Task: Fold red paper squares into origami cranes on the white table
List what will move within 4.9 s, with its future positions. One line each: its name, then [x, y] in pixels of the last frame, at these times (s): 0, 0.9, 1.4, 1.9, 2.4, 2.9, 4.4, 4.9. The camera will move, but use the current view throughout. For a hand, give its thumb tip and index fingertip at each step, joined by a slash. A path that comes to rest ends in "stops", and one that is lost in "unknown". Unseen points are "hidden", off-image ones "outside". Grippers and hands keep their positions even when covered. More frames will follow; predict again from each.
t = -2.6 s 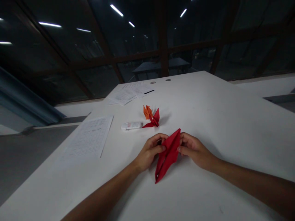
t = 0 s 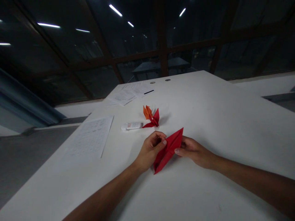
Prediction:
red origami paper sheet: [168, 150] [168, 148] [175, 142] [175, 135] [178, 131] [178, 134] [180, 146] [171, 148]
left hand: [167, 141]/[166, 139] [165, 138]/[162, 138] [173, 154]/[167, 127] [170, 145]/[164, 130] [168, 140]/[164, 143] [171, 144]/[168, 149] [171, 166]/[174, 166] [168, 145]/[165, 136]
right hand: [174, 151]/[170, 146] [175, 146]/[175, 143] [182, 134]/[182, 130] [183, 133]/[183, 128] [185, 131]/[187, 130] [186, 130]/[187, 130] [183, 128]/[184, 137] [175, 149]/[183, 150]

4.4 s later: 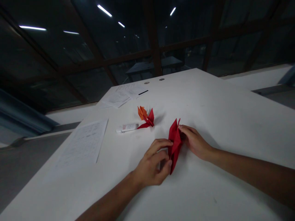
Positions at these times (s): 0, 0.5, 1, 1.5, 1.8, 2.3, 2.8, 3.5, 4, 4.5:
red origami paper sheet: [175, 143] [167, 146] [166, 148] [168, 151] [166, 146] [166, 146] [168, 144] [171, 139] [171, 139] [166, 128]
left hand: [168, 164]/[170, 164] [164, 143]/[161, 135] [161, 142]/[159, 137] [162, 144]/[164, 141] [160, 143]/[160, 141] [159, 142]/[159, 141] [160, 139]/[161, 138] [165, 144]/[165, 138] [167, 147]/[158, 128] [152, 134]/[153, 141]
right hand: [178, 125]/[179, 134] [171, 147]/[179, 147] [171, 137]/[176, 147] [167, 149]/[173, 146] [170, 147]/[171, 142] [171, 142]/[173, 143] [175, 137]/[178, 140] [178, 131]/[181, 136] [176, 131]/[181, 136] [176, 134]/[178, 134]

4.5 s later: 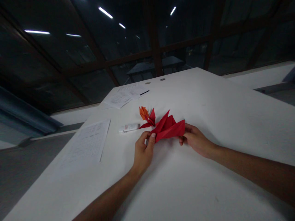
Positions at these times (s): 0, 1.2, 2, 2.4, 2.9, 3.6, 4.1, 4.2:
red origami paper sheet: [168, 128] [168, 129] [167, 126] [174, 132] [172, 134] [164, 133] stops
left hand: [154, 134]/[155, 140] [158, 137]/[154, 131] [149, 133]/[150, 135] [152, 135]/[150, 127] [163, 144]/[166, 140] [149, 131]/[149, 130] [148, 130]/[144, 128] [147, 130]/[142, 125]
right hand: [178, 134]/[179, 134] [180, 139]/[180, 143] [177, 133]/[175, 131] [180, 136]/[177, 128] [175, 140]/[173, 132] [176, 138]/[172, 132] [178, 136]/[174, 128] [178, 136]/[174, 129]

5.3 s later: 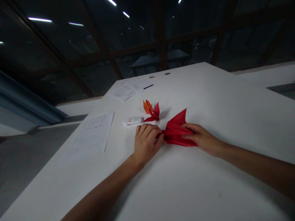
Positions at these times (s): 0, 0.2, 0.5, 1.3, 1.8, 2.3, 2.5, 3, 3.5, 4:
red origami paper sheet: [174, 131] [172, 129] [171, 126] [171, 131] [172, 136] [175, 138] [175, 139] [173, 142] stops
left hand: [161, 133]/[161, 134] [159, 130]/[157, 131] [155, 128]/[154, 132] [158, 129]/[155, 123] [153, 130]/[156, 121] [165, 145]/[171, 141] [167, 146]/[170, 143] [167, 144]/[167, 143] [167, 145]/[169, 139] [167, 145]/[172, 139]
right hand: [180, 137]/[177, 131] [181, 136]/[178, 130] [182, 132]/[179, 126] [186, 136]/[178, 129] [188, 141]/[178, 137] [191, 143]/[180, 134] [196, 137]/[179, 128] [195, 159]/[185, 170] [185, 164]/[180, 165] [183, 167]/[175, 163]

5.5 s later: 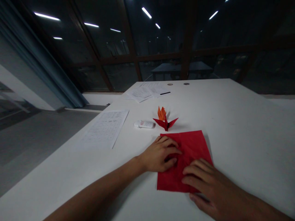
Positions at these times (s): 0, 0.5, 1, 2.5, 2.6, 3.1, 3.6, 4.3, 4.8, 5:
red origami paper sheet: [184, 160] [184, 158] [184, 159] [183, 158] [183, 157] [184, 156] [186, 155] [188, 154] stops
left hand: [176, 162]/[183, 156] [176, 162]/[183, 155] [177, 162]/[183, 155] [172, 151]/[179, 144] [171, 149]/[177, 142] [165, 141]/[170, 138] [162, 142]/[171, 144] [169, 149]/[177, 151] stops
right hand: [191, 195]/[182, 185] [192, 193]/[182, 184] [191, 193]/[183, 185] [189, 191]/[181, 175] [190, 191]/[181, 177] [191, 187]/[182, 178] [198, 174]/[188, 171] [197, 175]/[189, 170] [195, 178]/[185, 162] [194, 176]/[186, 162]

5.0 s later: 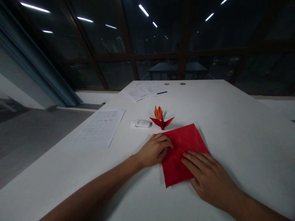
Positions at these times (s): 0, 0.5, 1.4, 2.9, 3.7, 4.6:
left hand: [166, 150]/[174, 150] [167, 148]/[174, 144] [165, 148]/[172, 135] [166, 152]/[175, 153] [165, 153]/[175, 153] [163, 151]/[175, 151]

